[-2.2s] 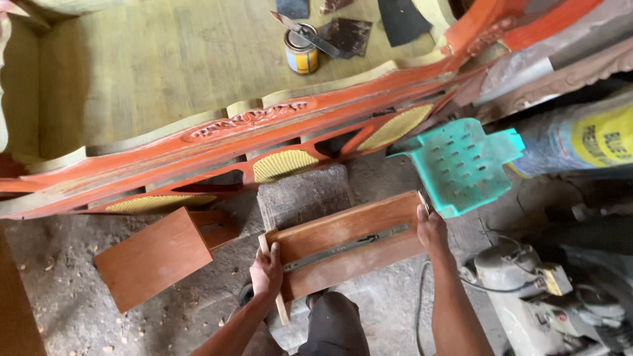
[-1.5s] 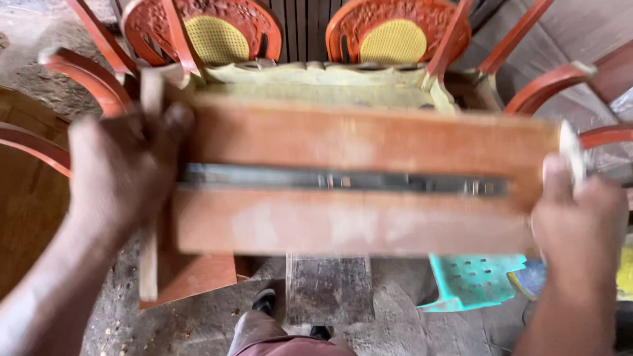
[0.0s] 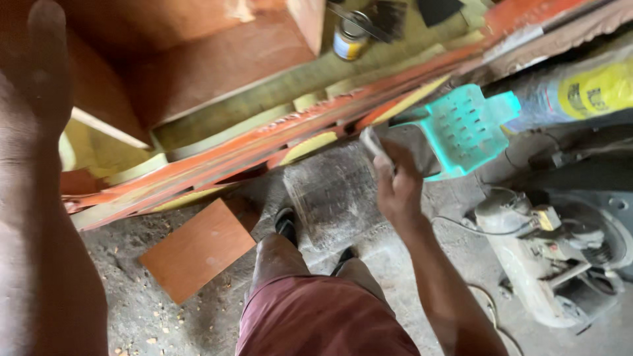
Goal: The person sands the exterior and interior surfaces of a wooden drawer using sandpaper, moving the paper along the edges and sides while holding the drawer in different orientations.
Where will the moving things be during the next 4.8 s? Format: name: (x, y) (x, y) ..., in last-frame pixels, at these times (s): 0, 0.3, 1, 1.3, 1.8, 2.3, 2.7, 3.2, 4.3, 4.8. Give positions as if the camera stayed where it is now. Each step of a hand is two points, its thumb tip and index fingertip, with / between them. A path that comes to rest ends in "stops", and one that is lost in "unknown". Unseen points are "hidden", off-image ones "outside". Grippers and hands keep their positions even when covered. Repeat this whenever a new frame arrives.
wooden drawer with metal slide rail: (188, 59) (188, 59) (188, 59) (188, 59) (188, 59) (188, 59) (173, 49) (241, 26) (274, 8) (257, 13)
folded sandpaper: (376, 148) (376, 210) (391, 185) (420, 186) (409, 237) (364, 200) (279, 47) (172, 56) (272, 79) (255, 37)
worn square wooden stool: (334, 195) (334, 195) (363, 178) (403, 179) (350, 212) stops
right hand: (378, 158)/(379, 143) (381, 212)/(380, 210) (394, 187)/(394, 188) (422, 188)/(425, 191) (411, 238)/(407, 230) (365, 212)/(360, 195) (273, 85)/(256, 57) (173, 110)/(131, 92) (253, 97)/(243, 65) (245, 65)/(227, 33)

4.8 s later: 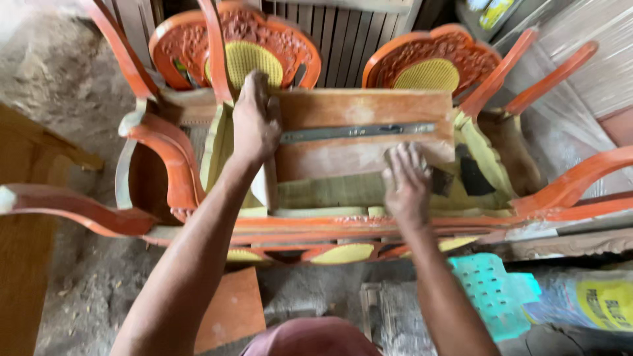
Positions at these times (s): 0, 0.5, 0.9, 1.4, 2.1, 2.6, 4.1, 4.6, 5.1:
folded sandpaper: (404, 158) (388, 159) (402, 155) (419, 154) (294, 179) (260, 115) (267, 120) (263, 156) (268, 202)
left hand: (270, 98)/(262, 71) (276, 95)/(269, 78) (282, 95)/(272, 81) (280, 85)/(270, 77) (262, 76)/(266, 78) (260, 94)/(266, 86) (254, 80)/(266, 84) (268, 82)/(265, 84) (271, 82)/(271, 88)
right hand: (385, 170)/(388, 149) (349, 171)/(347, 155) (398, 162)/(406, 143) (409, 165)/(413, 145) (299, 186)/(293, 166) (260, 140)/(244, 117) (262, 113)/(262, 85) (260, 182)/(253, 157) (266, 208)/(257, 191)

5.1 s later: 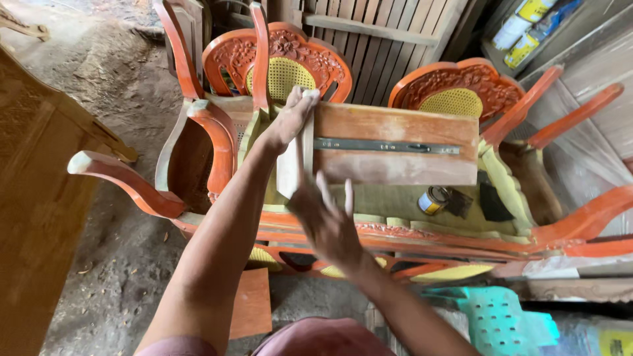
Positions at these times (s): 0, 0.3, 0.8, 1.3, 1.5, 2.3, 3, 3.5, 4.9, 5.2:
folded sandpaper: (302, 200) (306, 174) (332, 169) (380, 169) (340, 167) (333, 170) (416, 180) (331, 168) (405, 172) (358, 171)
left hand: (314, 100)/(312, 104) (318, 100)/(317, 103) (314, 94)/(311, 88) (323, 106)/(312, 95) (321, 105)/(312, 94) (316, 104)/(310, 93) (314, 104)/(309, 92) (316, 103)/(310, 92) (310, 101)/(305, 88) (313, 100)/(307, 87)
right hand: (298, 206)/(293, 189) (302, 187)/(298, 169) (332, 182)/(327, 168) (360, 171)/(355, 159) (339, 169)/(338, 160) (328, 179)/(329, 167) (377, 181)/(382, 162) (332, 180)/(326, 162) (381, 174)/(380, 161) (333, 174)/(330, 163)

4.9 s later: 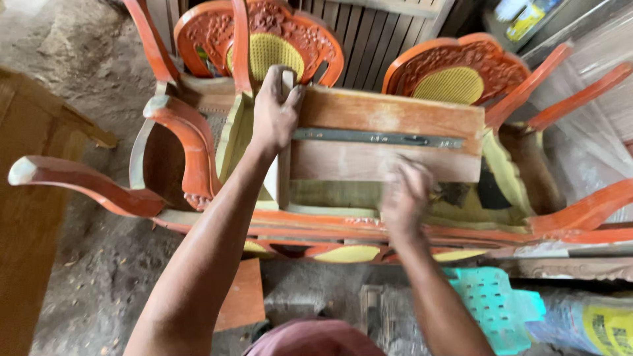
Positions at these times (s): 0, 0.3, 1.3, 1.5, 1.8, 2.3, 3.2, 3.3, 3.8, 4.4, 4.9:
wooden drawer with metal slide rail: (379, 138) (382, 140) (380, 138) (381, 142) (383, 137) (388, 150) (391, 146) (383, 141) (376, 137) (378, 152) (376, 139)
folded sandpaper: (408, 168) (355, 169) (403, 175) (332, 176) (401, 173) (336, 172) (372, 171) (426, 170) (470, 168) (462, 184) (426, 168)
left hand: (299, 88)/(293, 73) (302, 86)/(294, 71) (298, 87)/(293, 72) (298, 89)/(293, 74) (297, 90)/(292, 78) (302, 99)/(302, 74) (352, 125)/(324, 89) (350, 125)/(322, 92) (343, 118)/(313, 82) (327, 105)/(306, 94) (330, 103)/(298, 86)
right hand: (380, 171)/(380, 157) (327, 173)/(323, 161) (374, 184)/(367, 168) (345, 184)/(341, 168) (370, 177)/(371, 165) (354, 178)/(350, 166) (386, 176)/(385, 165) (421, 175)/(418, 160) (443, 164)/(446, 157) (434, 181)/(439, 170) (403, 176)/(399, 164)

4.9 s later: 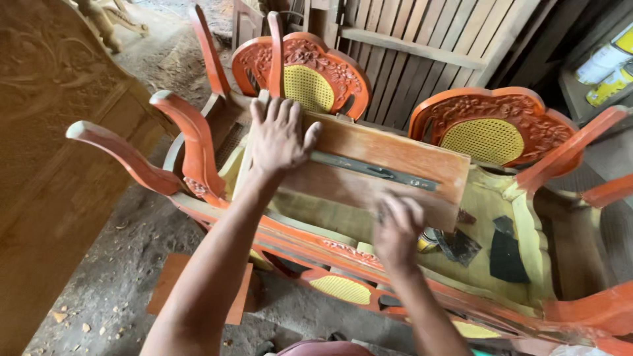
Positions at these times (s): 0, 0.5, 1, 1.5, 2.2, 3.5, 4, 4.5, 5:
folded sandpaper: (396, 206) (351, 192) (329, 194) (390, 209) (396, 207) (335, 184) (380, 195) (373, 205) (331, 197)
left hand: (317, 127)/(296, 108) (320, 131)/(298, 105) (327, 133)/(304, 107) (329, 130)/(306, 108) (328, 129)/(304, 104) (327, 130)/(305, 104) (327, 130)/(304, 104) (328, 134)/(305, 107) (331, 135)/(306, 104)
right hand: (373, 208)/(369, 196) (342, 206)/(335, 185) (333, 205)/(331, 191) (365, 212)/(356, 198) (375, 210)/(361, 196) (342, 199)/(331, 183) (367, 199)/(357, 187) (357, 214)/(350, 204) (330, 210)/(324, 200)

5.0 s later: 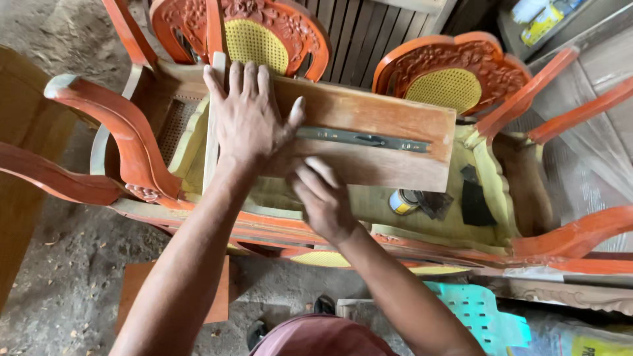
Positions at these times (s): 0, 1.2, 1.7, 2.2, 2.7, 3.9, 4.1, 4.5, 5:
wooden drawer with metal slide rail: (334, 136) (328, 135) (328, 138) (326, 143) (328, 144) (309, 109) (316, 107) (314, 130) (317, 143)
folded sandpaper: (312, 171) (440, 169) (411, 108) (387, 110) (379, 107) (438, 185) (432, 191) (435, 183) hidden
metal putty knife: (420, 203) (420, 203) (420, 203) (420, 203) (420, 203) (420, 203) (420, 203) (462, 160) (403, 121)
left hand: (297, 98)/(255, 62) (295, 101)/(253, 70) (275, 98)/(255, 74) (268, 96)/(251, 75) (270, 93)/(253, 75) (343, 80)/(335, 65) (342, 75)/(336, 62) (307, 88)/(301, 75) (315, 110)/(310, 82)
right hand: (313, 186)/(305, 176) (441, 172)/(434, 153) (398, 117)/(388, 107) (386, 105)/(372, 97) (372, 105)/(360, 93) (419, 179)/(434, 173) (389, 196)/(416, 176) (458, 182)/(460, 176) (416, 153)/(417, 127)

